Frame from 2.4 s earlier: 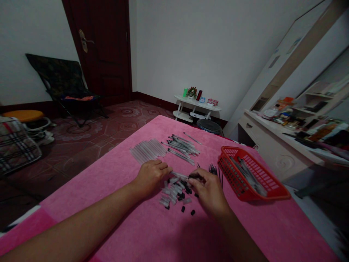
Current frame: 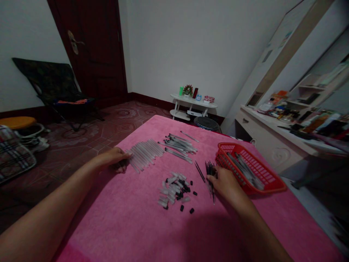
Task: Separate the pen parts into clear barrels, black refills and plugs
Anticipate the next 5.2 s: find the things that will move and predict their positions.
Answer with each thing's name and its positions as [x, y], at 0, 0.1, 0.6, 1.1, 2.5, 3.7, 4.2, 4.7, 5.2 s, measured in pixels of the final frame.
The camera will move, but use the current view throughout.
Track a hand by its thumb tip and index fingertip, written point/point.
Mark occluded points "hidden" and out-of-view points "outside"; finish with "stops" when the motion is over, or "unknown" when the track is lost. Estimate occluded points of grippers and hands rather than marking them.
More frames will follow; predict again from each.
clear pen barrel: [178, 156] [178, 156] [179, 158] [176, 161] [177, 173] [175, 174] stops
left hand: [137, 154]/[128, 166] [139, 155]/[129, 168] [138, 162]/[131, 174] [171, 173]/[172, 178] [168, 176]/[169, 174] [166, 178]/[168, 176] [165, 178]/[168, 176] [167, 177]/[166, 176] [167, 177]/[168, 174]
right hand: [210, 175]/[210, 175] [208, 173]/[207, 171] [189, 168]/[187, 165] [188, 169]/[186, 167] [187, 170]/[189, 181] [183, 178]/[184, 182] [184, 180]/[184, 180] [190, 178]/[187, 181] [183, 180]/[183, 183]

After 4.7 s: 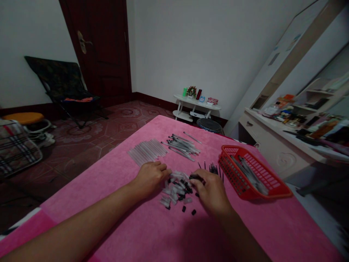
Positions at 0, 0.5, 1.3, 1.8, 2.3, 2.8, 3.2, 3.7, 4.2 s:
clear pen barrel: [178, 175] [178, 175] [178, 175] [172, 172] [147, 154] [132, 163] [133, 161] hidden hidden
black pen refill: hidden hidden hidden [189, 169] [216, 179] [211, 180] hidden hidden hidden
clear pen barrel: hidden hidden hidden hidden hidden [181, 154] [182, 153] [177, 159] [178, 161]
left hand: [170, 177]/[169, 176] [170, 177]/[171, 175] [167, 179]/[171, 177] [169, 175]/[169, 175] [152, 153]/[151, 156] [140, 160]/[135, 166] [141, 163]/[137, 171] [169, 167]/[174, 163] [183, 163]/[181, 158]
right hand: [193, 179]/[190, 182] [186, 181]/[186, 184] [188, 179]/[187, 182] [207, 165]/[207, 166] [216, 163]/[217, 164] [208, 166]/[207, 166] [192, 161]/[190, 157] [184, 171]/[183, 176] [184, 180]/[180, 192]

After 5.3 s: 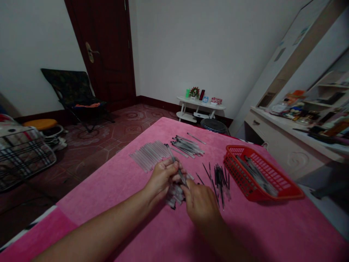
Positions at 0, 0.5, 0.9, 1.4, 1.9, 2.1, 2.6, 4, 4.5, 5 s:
clear pen barrel: [176, 164] [177, 163] [185, 173] [185, 174] [184, 174] [185, 174] [184, 175] [187, 177] [185, 176] [188, 178]
left hand: [180, 162]/[177, 162] [176, 167]/[179, 164] [179, 175]/[180, 171] [180, 176]/[179, 172] [180, 176]/[179, 172] [180, 176]/[179, 173] [180, 176]/[179, 173] [172, 183]/[181, 177] [171, 181]/[178, 178] [176, 180]/[185, 173]
right hand: [183, 185]/[183, 193] [187, 181]/[187, 180] [196, 172]/[198, 185] [196, 173]/[195, 183] [193, 177]/[193, 177] [193, 178]/[193, 180] [192, 178]/[194, 181] [197, 179]/[197, 175] [209, 178]/[207, 177] [193, 179]/[192, 180]

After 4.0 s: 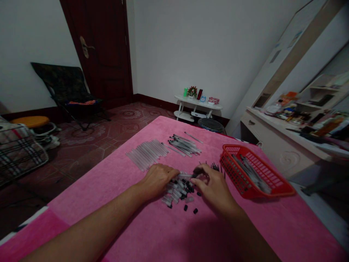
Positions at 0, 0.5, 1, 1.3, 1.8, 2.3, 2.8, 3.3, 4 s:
clear pen barrel: [184, 175] [182, 175] [185, 176] [216, 151] [184, 178] [135, 150] [129, 165] stops
clear pen barrel: hidden hidden hidden hidden hidden hidden [179, 151] [177, 151] [171, 161]
left hand: [169, 182]/[177, 176] [168, 180]/[175, 177] [173, 178]/[182, 172] [177, 173]/[189, 168] [184, 183]/[185, 180] [141, 150]/[138, 153] [133, 155]/[130, 166] [139, 162]/[130, 174] [164, 161]/[170, 158]
right hand: [193, 178]/[193, 174] [205, 176]/[204, 176] [190, 178]/[189, 178] [208, 167]/[207, 168] [188, 187]/[189, 189] [212, 180]/[210, 184] [207, 177]/[208, 177] [183, 157]/[179, 153] [179, 178]/[179, 182]

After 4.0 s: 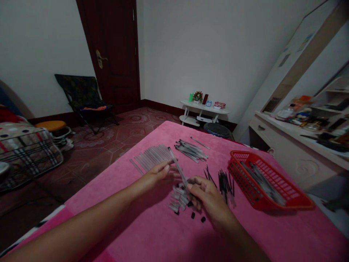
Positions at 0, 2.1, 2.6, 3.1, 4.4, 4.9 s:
clear pen barrel: [178, 167] [188, 179] [187, 180] [187, 180] [187, 180] [170, 164]
right hand: [187, 184]/[186, 188] [196, 182]/[196, 190] [195, 186]/[195, 184] [195, 184]/[195, 191] [194, 182]/[196, 187] [245, 164]/[246, 164]

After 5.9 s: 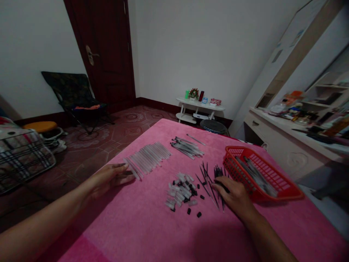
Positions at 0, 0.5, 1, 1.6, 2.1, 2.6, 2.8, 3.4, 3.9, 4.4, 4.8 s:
clear pen barrel: hidden [183, 152] [185, 152] [178, 165] [174, 164] [184, 170] [185, 172] [184, 174] [184, 175] [184, 176] [180, 174]
left hand: [132, 167]/[134, 167] [137, 168]/[139, 169] [152, 177]/[151, 186] [180, 161]/[182, 162] [173, 155]/[172, 161] [178, 175]/[180, 175] [177, 176]/[177, 174] [177, 177]/[175, 176] [177, 177]/[174, 177] [177, 177]/[174, 178] [175, 176]/[171, 177]
right hand: [214, 185]/[212, 182] [193, 186]/[193, 183] [193, 161]/[192, 158] [189, 173]/[191, 176] [185, 182]/[182, 187] [195, 172]/[194, 180] [196, 171]/[197, 181] [195, 175]/[195, 183] [193, 179]/[193, 177] [195, 177]/[194, 183] [201, 178]/[196, 179]

